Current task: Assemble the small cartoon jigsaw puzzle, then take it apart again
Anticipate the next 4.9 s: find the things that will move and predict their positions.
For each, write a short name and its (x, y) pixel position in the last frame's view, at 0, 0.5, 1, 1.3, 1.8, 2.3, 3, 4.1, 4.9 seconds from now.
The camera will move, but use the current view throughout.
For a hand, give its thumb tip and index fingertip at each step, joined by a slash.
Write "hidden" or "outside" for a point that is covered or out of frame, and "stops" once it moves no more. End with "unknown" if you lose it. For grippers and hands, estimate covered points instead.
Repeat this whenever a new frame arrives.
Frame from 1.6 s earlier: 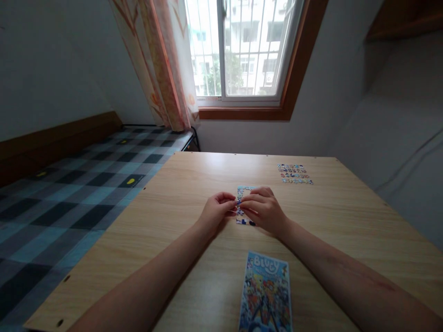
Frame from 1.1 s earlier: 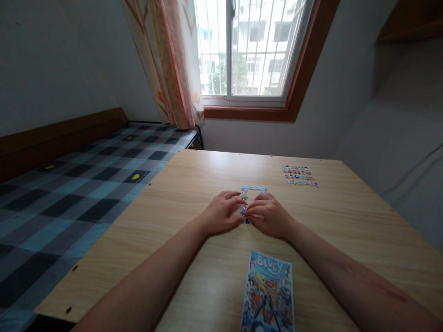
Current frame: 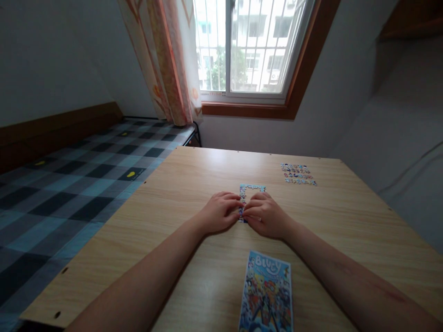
left hand: (241, 215)/(246, 208) (240, 218)/(246, 208) (241, 218)/(246, 209) (239, 215)/(246, 205) (241, 217)/(244, 213) (241, 213)/(243, 198) (253, 233)/(249, 217) (244, 215)/(237, 213) (239, 211)/(239, 193)
right hand: (246, 217)/(242, 221) (246, 217)/(243, 221) (246, 216)/(242, 221) (258, 193)/(254, 194) (265, 188)/(260, 184) (267, 189)/(261, 179) (271, 192)/(264, 181) (264, 198)/(259, 188) (268, 192)/(265, 182)

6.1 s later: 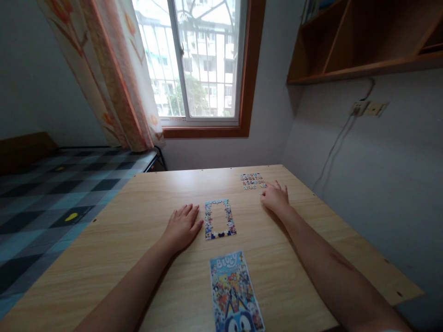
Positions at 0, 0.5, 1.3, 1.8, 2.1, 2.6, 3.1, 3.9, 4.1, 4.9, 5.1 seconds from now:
small light blue puzzle piece: (262, 193) (264, 198) (251, 198) (250, 197) (249, 196) (243, 197) (223, 195) (222, 202) stops
left hand: (200, 220)/(197, 208) (200, 221)/(198, 208) (199, 218)/(197, 207) (195, 214)/(194, 206) (192, 210)/(191, 204) (197, 208)/(190, 201) (202, 199)/(191, 195) (205, 201)/(197, 196) (205, 201)/(197, 196) (208, 203)/(197, 196) (208, 203)/(197, 196)
right hand: (264, 196)/(262, 197) (265, 202)/(263, 200) (252, 201)/(251, 198) (250, 200)/(251, 199) (250, 200)/(250, 197) (243, 199)/(246, 198) (222, 196)/(224, 195) (223, 203)/(221, 203) (222, 203)/(222, 203) (224, 202)/(221, 197) (224, 201)/(221, 197)

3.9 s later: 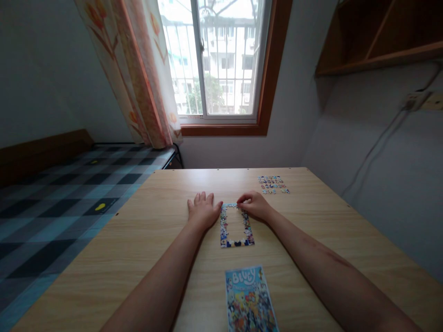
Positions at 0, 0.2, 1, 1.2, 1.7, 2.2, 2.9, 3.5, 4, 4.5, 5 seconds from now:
right hand: (239, 205)/(238, 205) (239, 205)/(238, 205) (241, 204)/(238, 198) (240, 204)/(237, 198) (239, 204)/(237, 196) (241, 202)/(236, 196) (239, 203)/(236, 198) (238, 200)/(236, 198) (239, 200)/(236, 199) (246, 191)/(243, 187) (252, 188)/(249, 181)

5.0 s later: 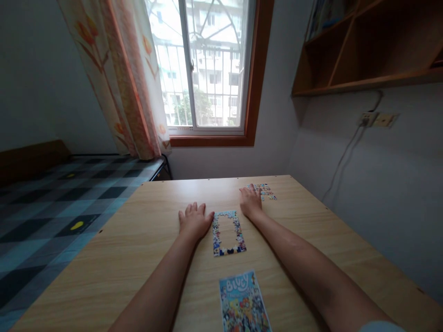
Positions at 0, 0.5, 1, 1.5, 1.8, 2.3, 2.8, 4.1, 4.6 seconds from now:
small pale blue and white puzzle piece: (246, 188) (242, 189) (237, 192) (236, 194) (236, 194) (236, 201) (230, 211) (224, 214) (228, 213)
right hand: (243, 196)/(240, 190) (242, 190)/(240, 186) (238, 193)/(236, 190) (236, 194)/(237, 197) (236, 195)/(236, 196) (236, 201)/(237, 201) (231, 214)/(230, 213) stops

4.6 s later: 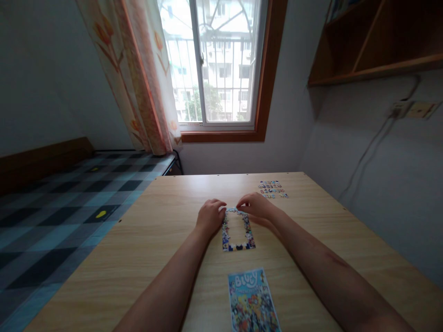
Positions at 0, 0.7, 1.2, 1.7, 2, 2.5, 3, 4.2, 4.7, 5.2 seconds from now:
small blue patterned puzzle piece: (266, 196) (266, 196) (266, 196) (266, 196) (266, 196) (266, 196) (266, 196) (263, 191) (260, 195) (255, 202)
left hand: (224, 208)/(227, 206) (225, 211)/(228, 211) (225, 211)/(228, 211) (229, 212)/(233, 212) (233, 215)/(237, 213) (232, 215)/(236, 212) (228, 214)/(234, 211) (220, 200)/(223, 198) stops
right hand: (239, 209)/(236, 210) (238, 214)/(234, 215) (237, 213)/(234, 213) (240, 206)/(238, 205) (239, 209)/(238, 208) (237, 209)/(239, 209) (240, 203)/(239, 205) (264, 192)/(263, 192) (262, 200)/(260, 198) (257, 204)/(254, 203)

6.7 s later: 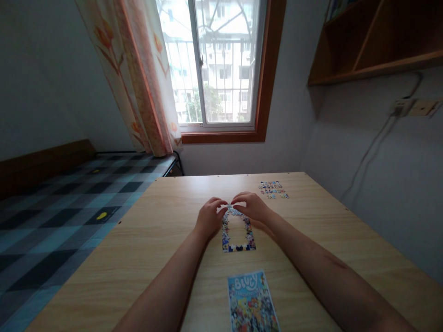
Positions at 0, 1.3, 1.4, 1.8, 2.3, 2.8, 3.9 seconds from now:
small blue patterned puzzle piece: (229, 206) (228, 214) stops
left hand: (226, 208)/(228, 205) (225, 211)/(227, 211) (225, 211)/(227, 211) (224, 211)/(227, 210) (226, 209)/(230, 207) (231, 211)/(232, 215) (222, 204)/(225, 206)
right hand: (234, 206)/(231, 206) (233, 214)/(229, 216) (233, 214)/(229, 216) (239, 208)/(232, 207) (249, 201)/(241, 204) (248, 203)/(242, 207) (278, 226)/(266, 210)

